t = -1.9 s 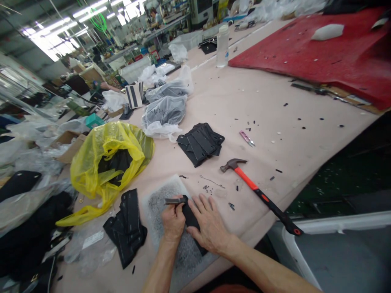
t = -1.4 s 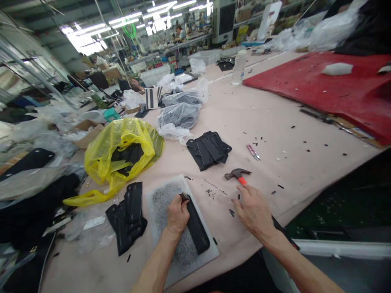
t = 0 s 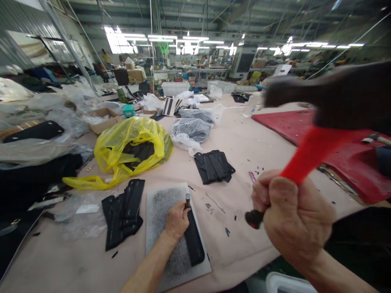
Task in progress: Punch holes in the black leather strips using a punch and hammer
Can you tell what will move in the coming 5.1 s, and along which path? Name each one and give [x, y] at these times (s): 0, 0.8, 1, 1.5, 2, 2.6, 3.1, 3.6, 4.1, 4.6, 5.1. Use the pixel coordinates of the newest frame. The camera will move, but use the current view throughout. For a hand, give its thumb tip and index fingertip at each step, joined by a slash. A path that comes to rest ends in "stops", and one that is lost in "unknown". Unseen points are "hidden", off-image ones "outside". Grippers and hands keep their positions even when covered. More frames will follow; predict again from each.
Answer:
claw hammer with orange and black handle: [309, 155] [251, 227] [251, 227] [251, 227] [251, 227] [251, 227] [251, 227] [251, 225] [247, 230] [242, 221] [245, 211]
metal hole punch: [188, 201] [186, 206] [177, 198] [170, 205] [173, 213] [176, 212] [180, 211] [184, 211] [186, 209] [180, 209] [184, 209]
black leather strip: [194, 237] [194, 237] [190, 232] [186, 215] [185, 205] [184, 202] stops
left hand: [186, 210]/[190, 209] [187, 209]/[190, 209] [183, 204]/[184, 202] [182, 209]/[183, 206] [182, 218]/[185, 215] [184, 216]/[187, 212] [186, 215]/[189, 212] [185, 217]/[190, 212] [185, 217]/[189, 214] [184, 215]/[188, 210] [186, 215]/[190, 210]
right hand: [254, 192]/[246, 199] [207, 232]/[206, 210] [187, 255]/[187, 221] [183, 234]/[186, 209] [187, 231]/[189, 207] [192, 225]/[191, 207] [193, 226]/[191, 206] [246, 222]/[250, 215] [242, 219]/[242, 226] [240, 218]/[237, 229] [247, 217]/[250, 230]

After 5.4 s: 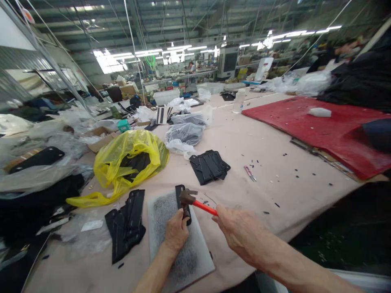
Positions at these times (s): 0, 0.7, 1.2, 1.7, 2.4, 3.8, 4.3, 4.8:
claw hammer with orange and black handle: [211, 211] [213, 215] [252, 218] [254, 221] stops
metal hole punch: [185, 211] [188, 212] [184, 210] [172, 207] [166, 218] [171, 230] [168, 231] [173, 240]
small stack of black leather strips: [126, 224] [126, 224] [126, 224] [126, 224] [126, 224] [131, 229] [134, 218] [150, 200]
left hand: [184, 218]/[188, 216] [185, 219]/[188, 218] [184, 218]/[188, 214] [180, 211]/[182, 208] [171, 221]/[175, 215] [172, 241]/[173, 235] [167, 238]/[171, 232] [168, 245]/[174, 236]
right hand: [217, 215]/[223, 223] [222, 214]/[225, 224] [247, 212]/[246, 213] [191, 225]/[184, 209] [188, 209]/[190, 204] [135, 225]/[108, 240] [131, 218]/[129, 217] [142, 190]/[146, 187]

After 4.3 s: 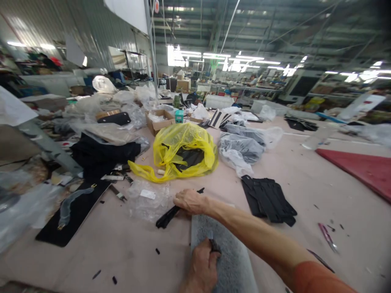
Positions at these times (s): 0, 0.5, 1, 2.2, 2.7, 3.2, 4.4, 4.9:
metal hole punch: [214, 247] [226, 265] [219, 260] [217, 241] [227, 219] [230, 222] [226, 220] [236, 226]
small stack of black leather strips: [178, 208] [201, 201] [206, 202] stops
black leather strip: hidden hidden hidden [238, 265] [234, 263] [234, 260] [234, 257] [237, 269]
left hand: [213, 255]/[219, 250] [219, 266]/[229, 260] [218, 264]/[227, 257] [226, 251]/[228, 248] [237, 229]/[237, 226] [239, 231]/[240, 229] [237, 229]/[236, 226] [238, 231]/[240, 228]
right hand: [180, 209]/[178, 206] [201, 188]/[203, 185] [217, 197]/[218, 194] [244, 253]/[241, 240] [240, 269]/[241, 243] [239, 268]/[241, 243] [239, 267]/[242, 243] [281, 273]/[280, 253]

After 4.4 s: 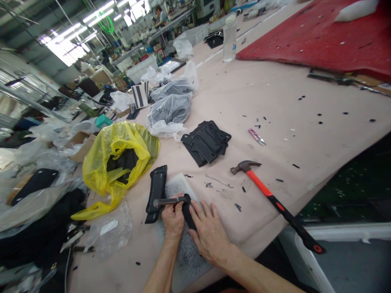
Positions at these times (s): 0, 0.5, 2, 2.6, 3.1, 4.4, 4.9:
claw hammer with orange and black handle: [271, 196] [271, 196] [199, 195] [257, 176] [268, 189] stops
metal hole punch: [168, 201] [180, 198] [182, 195] [182, 198] [177, 198] [174, 215] [180, 216]
black leather strip: [191, 220] [197, 225] [197, 225] [197, 225] [193, 225] [184, 199] [183, 198]
left hand: [179, 200]/[181, 196] [182, 200]/[185, 196] [181, 203]/[185, 201] [181, 201]/[185, 198] [180, 200]/[183, 195] [181, 216]/[185, 209] [184, 217]/[188, 210]
right hand: [191, 228]/[188, 207] [214, 209]/[212, 193] [194, 207]/[212, 213] [255, 174]/[258, 186] [193, 239]/[185, 215] [194, 225]/[187, 203] [194, 225]/[187, 203]

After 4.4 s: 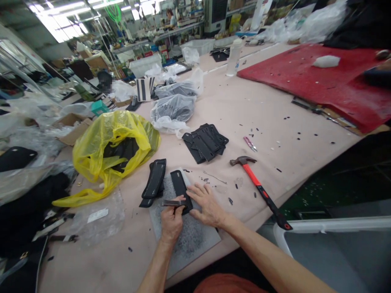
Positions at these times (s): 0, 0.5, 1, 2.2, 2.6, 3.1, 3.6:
claw hammer with orange and black handle: [258, 185] [258, 185] [255, 183] [269, 147] [247, 189] [254, 199] [254, 199]
metal hole punch: [173, 203] [179, 204] [182, 201] [184, 197] [183, 199] [181, 201] [157, 199]
left hand: [180, 204]/[184, 198] [183, 205]/[186, 199] [183, 207]/[186, 200] [184, 208]/[187, 205] [184, 206]/[186, 203] [183, 205]/[185, 197] [171, 200]/[172, 197]
right hand: [191, 213]/[186, 194] [191, 213]/[186, 193] [251, 180]/[253, 180] [230, 198]/[231, 204] [241, 188]/[250, 201] [204, 202]/[199, 190] [194, 210]/[187, 196]

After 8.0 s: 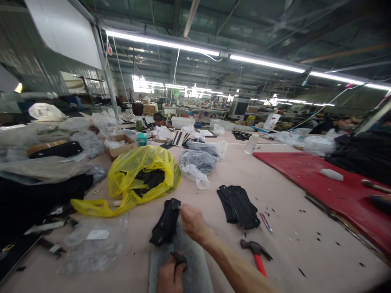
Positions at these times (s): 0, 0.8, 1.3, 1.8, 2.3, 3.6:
claw hammer with orange and black handle: [263, 272] [263, 272] [263, 272] [263, 272] [263, 272] outside
metal hole punch: [178, 258] [173, 238] [184, 238] [184, 239] [185, 240] [192, 243]
black leather strip: [173, 216] [195, 277] [200, 285] [198, 287] [198, 287] [199, 291]
left hand: [181, 262]/[185, 256] [185, 244]/[186, 242] [193, 246]/[194, 243] [194, 245]/[195, 242] [194, 245]/[195, 242] [193, 249]/[196, 247]
right hand: [183, 213]/[179, 214] outside [205, 291]/[201, 269] [201, 289]/[198, 261] [201, 288]/[198, 260] outside

